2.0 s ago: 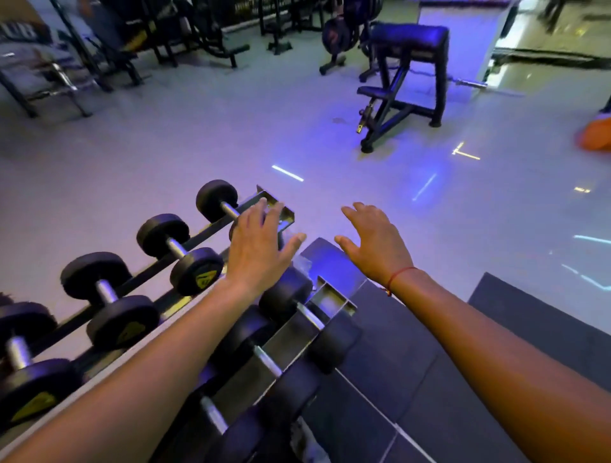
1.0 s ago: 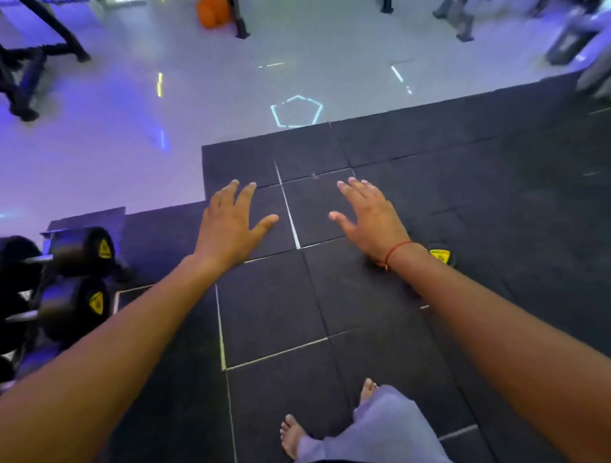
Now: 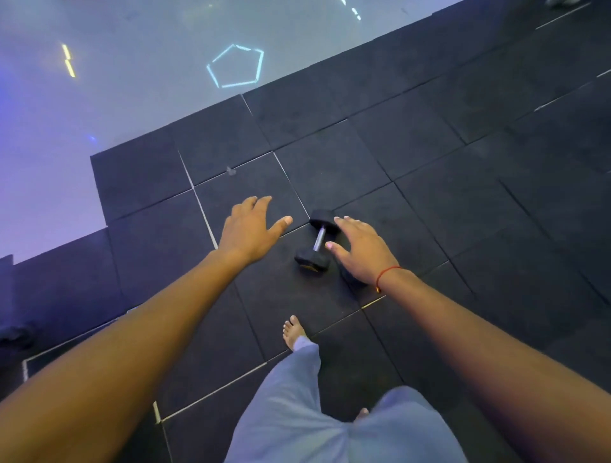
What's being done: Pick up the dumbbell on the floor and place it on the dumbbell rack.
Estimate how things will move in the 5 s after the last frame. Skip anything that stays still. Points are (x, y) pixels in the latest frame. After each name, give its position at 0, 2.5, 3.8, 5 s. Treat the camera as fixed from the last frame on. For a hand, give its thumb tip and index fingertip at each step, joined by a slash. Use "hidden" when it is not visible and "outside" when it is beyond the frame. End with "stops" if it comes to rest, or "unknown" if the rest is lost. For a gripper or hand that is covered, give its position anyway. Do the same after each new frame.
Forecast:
black 10 kg dumbbell with yellow label: (319, 241) (278, 198) outside outside
left hand: (288, 216)/(266, 196) (270, 193)/(265, 186) outside unknown
right hand: (329, 243)/(337, 217) (272, 194)/(273, 190) outside unknown

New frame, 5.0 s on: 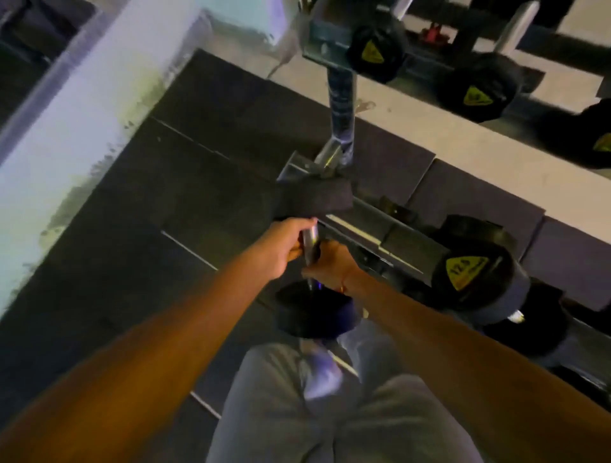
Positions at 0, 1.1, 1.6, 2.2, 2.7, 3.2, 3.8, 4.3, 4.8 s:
black 10 kg dumbbell with yellow label: (313, 256) (323, 200) (315, 210) stops
left hand: (316, 223)/(316, 226) (332, 179)/(334, 184) (325, 168)/(317, 152) unknown
right hand: (301, 273)/(309, 264) (320, 201)/(324, 204) (354, 186)/(373, 173) unknown

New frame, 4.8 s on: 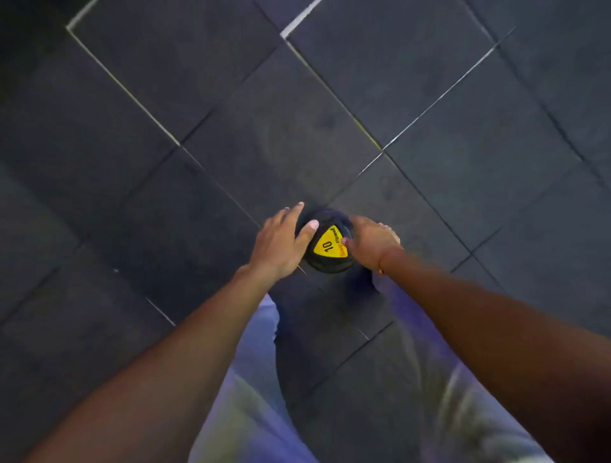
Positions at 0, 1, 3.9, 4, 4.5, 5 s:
black 10 kg dumbbell with yellow label: (328, 242) (274, 219) outside outside outside outside
left hand: (313, 222)/(298, 202) (254, 187)/(257, 202) outside outside outside outside
right hand: (342, 239)/(348, 224) (253, 206)/(269, 210) outside outside outside outside

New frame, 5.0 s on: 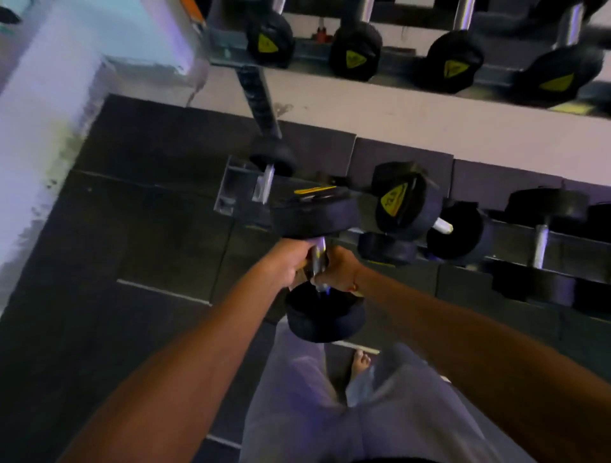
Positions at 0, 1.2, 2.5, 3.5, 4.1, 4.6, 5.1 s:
black 10 kg dumbbell with yellow label: (320, 262) (327, 199) stops
black 12.5 kg dumbbell with yellow label: (436, 221) (436, 221) (436, 221) (428, 221) (438, 223) (487, 228) (475, 222)
left hand: (324, 242)/(323, 243) (335, 185)/(332, 187) (365, 207)/(362, 209) (431, 218)/(421, 224) (443, 214)/(441, 218) (496, 224)/(482, 217) (485, 203)/(477, 202)
right hand: (315, 281)/(313, 266) (315, 207)/(325, 204) (391, 218)/(391, 206) (441, 231)/(433, 218) (444, 230)/(442, 227) (474, 241)/(472, 236) (466, 229)/(471, 224)

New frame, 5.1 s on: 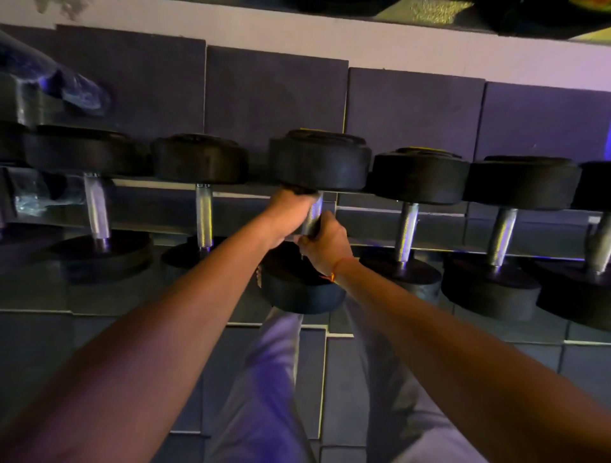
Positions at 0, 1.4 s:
left hand: (320, 193)/(316, 186) (312, 195)/(309, 197)

